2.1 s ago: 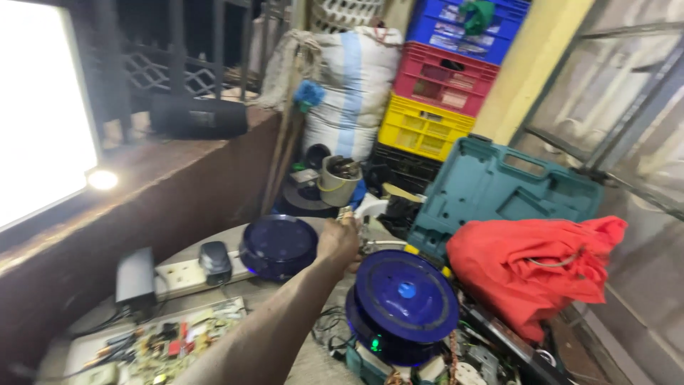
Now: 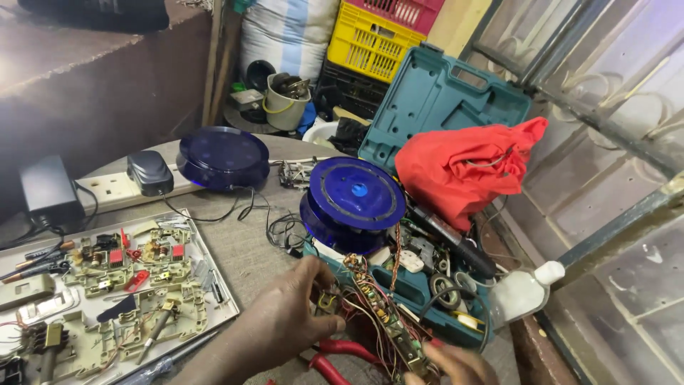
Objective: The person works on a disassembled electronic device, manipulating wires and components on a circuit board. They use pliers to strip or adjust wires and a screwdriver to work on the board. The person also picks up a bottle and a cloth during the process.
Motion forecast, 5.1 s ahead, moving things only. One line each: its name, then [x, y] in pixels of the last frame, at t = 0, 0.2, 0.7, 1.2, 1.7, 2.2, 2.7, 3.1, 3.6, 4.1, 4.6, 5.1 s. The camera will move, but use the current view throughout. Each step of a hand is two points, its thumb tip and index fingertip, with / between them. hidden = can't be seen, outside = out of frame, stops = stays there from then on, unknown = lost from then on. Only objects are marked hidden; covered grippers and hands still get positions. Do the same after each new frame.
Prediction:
circuit boards joined by wires: [383, 315] [378, 309] [384, 287] [400, 300] [387, 308] [362, 326] [324, 347] [326, 342] [344, 330] [361, 310] [352, 286] [351, 297]
left hand: [342, 327]/[329, 294] [334, 320]/[329, 297] [294, 295]/[322, 257] [302, 296]/[334, 259] [294, 317]/[314, 305] [269, 318]/[299, 309] [267, 310]/[288, 317] [321, 295]/[294, 290] [326, 323]/[318, 293] [307, 317]/[313, 305] [275, 334]/[307, 280] [261, 340]/[286, 320]

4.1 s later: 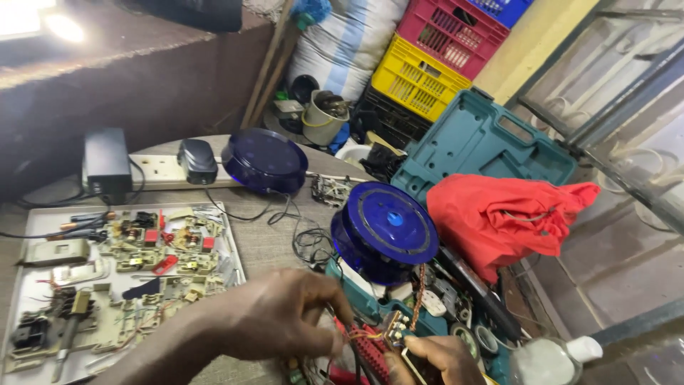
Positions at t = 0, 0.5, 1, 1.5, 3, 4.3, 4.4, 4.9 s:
circuit boards joined by wires: [374, 344] [364, 317] [361, 329] [369, 332] [379, 330] stops
left hand: [340, 345]/[345, 333] [301, 356]/[339, 304] [286, 359]/[313, 342] [312, 337]/[343, 340] [377, 353]/[369, 329] [374, 354]/[370, 326] [376, 354]/[370, 327] [375, 354]/[365, 335]
right hand: [389, 355]/[410, 340] [400, 316]/[417, 295] [410, 325]/[420, 301] [408, 333]/[423, 306] [397, 371]/[396, 326] [387, 369]/[402, 316] [388, 366]/[400, 312] [383, 358]/[405, 307]

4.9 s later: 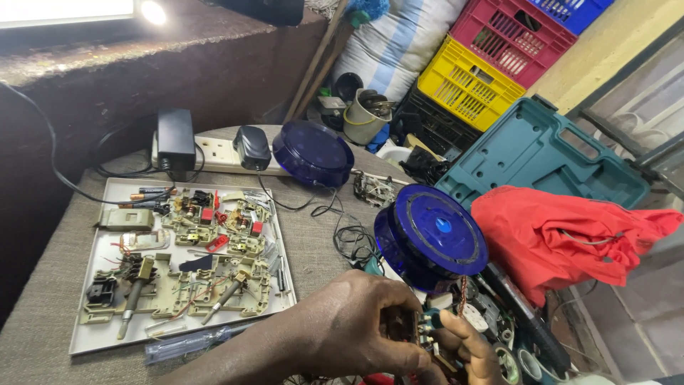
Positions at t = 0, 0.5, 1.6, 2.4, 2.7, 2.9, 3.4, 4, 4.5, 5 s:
circuit boards joined by wires: [425, 335] [422, 334] [424, 333] [428, 330] [440, 330] [442, 327] [435, 319] [431, 324] [419, 316] [397, 344]
left hand: [425, 360]/[412, 338] [425, 357]/[414, 333] [423, 358]/[411, 332] [406, 355]/[416, 330] [405, 334]/[398, 353] [405, 353]/[405, 347] [393, 326]/[402, 331] [387, 312]/[388, 333] [370, 295]/[370, 316] [409, 321]/[406, 317]
right hand: [419, 365]/[446, 316] [419, 357]/[429, 316] [417, 354]/[444, 329] [430, 349]/[450, 325] [444, 349]/[458, 332] [442, 346]/[457, 327] [437, 337]/[447, 313] [423, 346]/[439, 310] [445, 347]/[454, 309] [418, 353]/[427, 311]

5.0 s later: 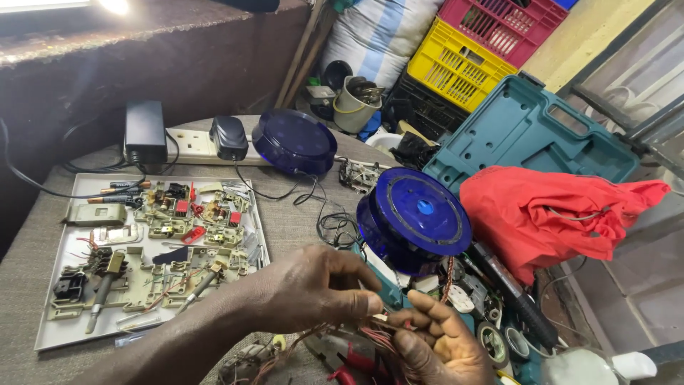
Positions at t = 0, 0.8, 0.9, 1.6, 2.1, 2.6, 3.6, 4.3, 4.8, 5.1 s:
circuit boards joined by wires: [378, 328] [375, 307] [375, 308] [381, 313] [382, 318] [380, 318] [376, 327] [369, 339] [371, 322] [376, 322]
left hand: [382, 303]/[383, 301] [367, 292]/[367, 299] [369, 290]/[368, 297] [363, 274]/[359, 287] [356, 265]/[352, 281] [355, 266]/[352, 278] [372, 347]/[402, 298] [362, 371]/[364, 329] [371, 347]/[367, 312] [373, 346]/[370, 312]
right hand: [402, 337]/[413, 295] [403, 347]/[411, 317] [407, 340]/[411, 323] [441, 317]/[412, 306] [426, 343]/[407, 316] [406, 363]/[397, 333] [409, 347]/[402, 325] [402, 374]/[407, 339] [409, 348]/[405, 317] [405, 348]/[406, 317]

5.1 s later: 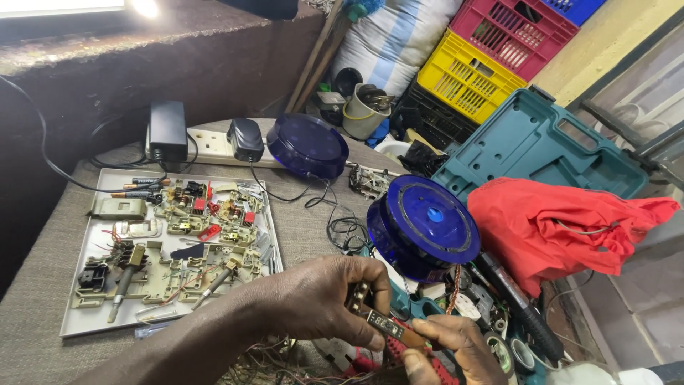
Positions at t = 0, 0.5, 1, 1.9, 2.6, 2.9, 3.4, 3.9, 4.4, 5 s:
left hand: [382, 348]/[380, 314] [379, 365]/[377, 322] [376, 314]/[377, 321] [377, 369]/[375, 325] [376, 360]/[374, 322] [367, 358]/[377, 320] [364, 356]/[376, 320] [381, 319]/[373, 321] [364, 275]/[358, 307] [367, 277]/[368, 306]
right hand: [411, 352]/[413, 322] [399, 321]/[426, 362] [400, 319]/[422, 358] [397, 326]/[416, 364] [391, 357]/[394, 320] [386, 351]/[379, 324] [393, 343]/[386, 319] [409, 337]/[408, 321] [420, 330]/[415, 310] [421, 333]/[422, 307]

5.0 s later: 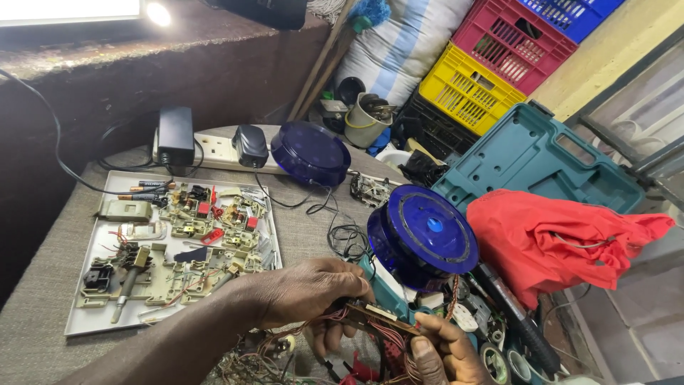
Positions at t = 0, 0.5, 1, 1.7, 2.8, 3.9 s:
left hand: [367, 285]/[367, 313] [367, 285]/[372, 310] [363, 290]/[374, 307] [354, 296]/[376, 314] [355, 305]/[378, 319] [348, 333]/[367, 294]
right hand: [418, 343]/[419, 316] [417, 340]/[415, 312] [416, 338]/[414, 313] [418, 337]/[416, 314] [407, 344]/[406, 315] [419, 337]/[411, 328]

